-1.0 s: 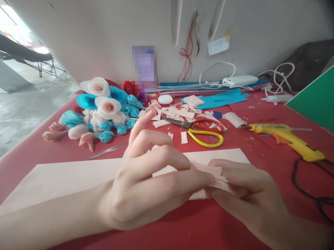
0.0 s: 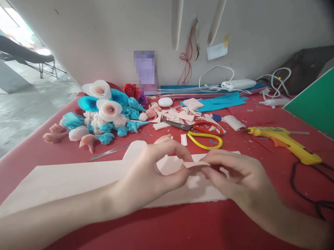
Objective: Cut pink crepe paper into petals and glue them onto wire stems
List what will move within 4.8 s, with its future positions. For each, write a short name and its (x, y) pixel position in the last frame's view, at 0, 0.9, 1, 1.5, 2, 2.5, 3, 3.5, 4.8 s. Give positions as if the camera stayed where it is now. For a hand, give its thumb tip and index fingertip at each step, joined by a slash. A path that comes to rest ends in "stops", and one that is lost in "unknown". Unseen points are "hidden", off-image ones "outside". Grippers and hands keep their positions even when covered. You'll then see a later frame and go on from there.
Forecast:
stack of small pink paper petals: (196, 165) (185, 143) (184, 147) (184, 153) (182, 154) stops
left hand: (187, 167)/(190, 168) (165, 160)/(173, 158) (164, 160)/(173, 158) (170, 167)/(178, 166) (176, 181)/(187, 174) stops
right hand: (200, 169)/(194, 174) (189, 139)/(185, 144) (185, 143)/(184, 149) (185, 153)/(185, 158) (179, 146)/(180, 151) (141, 140)/(141, 134) (144, 140)/(142, 134) stops

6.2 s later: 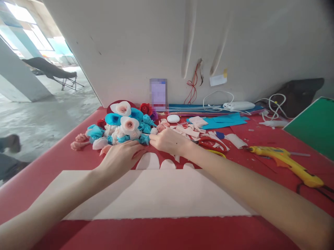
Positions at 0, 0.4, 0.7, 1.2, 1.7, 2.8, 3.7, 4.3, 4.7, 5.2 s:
thin wire stem: hidden (162, 138) (202, 196) (225, 192) (215, 193) (218, 191) (231, 193) (231, 197) (225, 200) (226, 200)
single pink paper petal: hidden hidden hidden hidden hidden (202, 165) (220, 182) (221, 194) (216, 196) (214, 192)
left hand: (144, 149)/(143, 154) (159, 149)/(154, 163) (201, 174)/(197, 198) (207, 200)/(214, 196) (189, 165)/(192, 166) (199, 158)/(194, 162) (214, 180)/(209, 175) (209, 184)/(220, 192) (218, 188)/(222, 203) (220, 190)/(225, 207)
right hand: (154, 148)/(153, 144) (179, 133)/(176, 133) (199, 172)/(193, 174) (214, 172)/(218, 183) (209, 185)/(214, 193) (212, 183)/(216, 193) (227, 190)/(225, 197) (226, 198)/(232, 210) (224, 206)/(228, 216) (223, 203)/(224, 213)

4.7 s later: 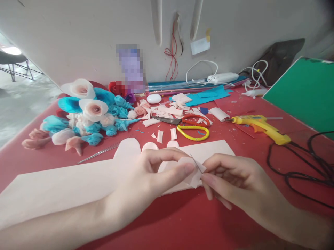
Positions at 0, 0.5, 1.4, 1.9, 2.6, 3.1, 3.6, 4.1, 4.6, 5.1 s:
left hand: (193, 163)/(198, 177) (195, 165)/(200, 180) (195, 164)/(197, 183) (193, 164)/(198, 180) (191, 161)/(191, 174) (188, 157)/(188, 167) (189, 158)/(188, 162) stops
right hand: (200, 179)/(203, 188) (199, 177)/(199, 187) (199, 178)/(197, 186) (200, 178)/(200, 186) (200, 182)/(203, 188) (197, 178)/(196, 183) (197, 176)/(197, 184) (197, 179)/(197, 184) (197, 179)/(198, 185) (197, 178)/(193, 183)

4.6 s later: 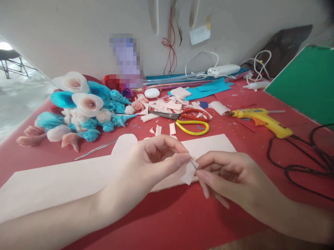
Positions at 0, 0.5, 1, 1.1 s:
single pink paper petal: (188, 172) (185, 170) (181, 166) (180, 164)
left hand: (188, 154)/(187, 159) (187, 153)/(184, 159) (183, 149)/(180, 155) (182, 148)/(179, 154)
right hand: (195, 174)/(196, 180) (196, 173)/(191, 177) (196, 170)/(191, 185) (197, 165)/(203, 191)

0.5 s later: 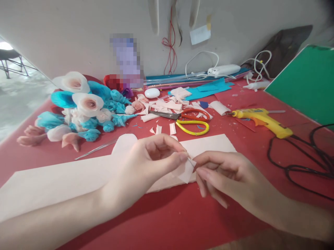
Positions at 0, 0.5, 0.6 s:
single pink paper petal: (185, 170) (182, 166) (180, 164)
left hand: (187, 153)/(185, 158) (184, 149)/(181, 154) (182, 148)/(180, 153)
right hand: (196, 173)/(192, 177) (196, 170)/(191, 185) (197, 165)/(203, 190)

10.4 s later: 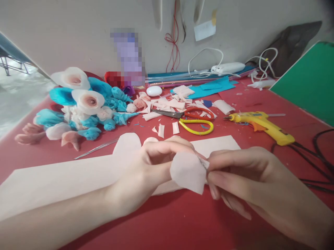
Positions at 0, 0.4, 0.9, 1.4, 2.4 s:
single pink paper petal: (188, 172) (202, 179) (211, 178) (215, 184) (185, 166)
left hand: (194, 165)/(204, 166) (202, 178)/(207, 168) (201, 178)/(201, 175) (204, 180)/(206, 178) (195, 166)/(202, 170)
right hand: (204, 177)/(205, 190) (203, 176)/(204, 195) (198, 183)/(200, 202) (195, 180)/(197, 195) (203, 171)/(199, 182)

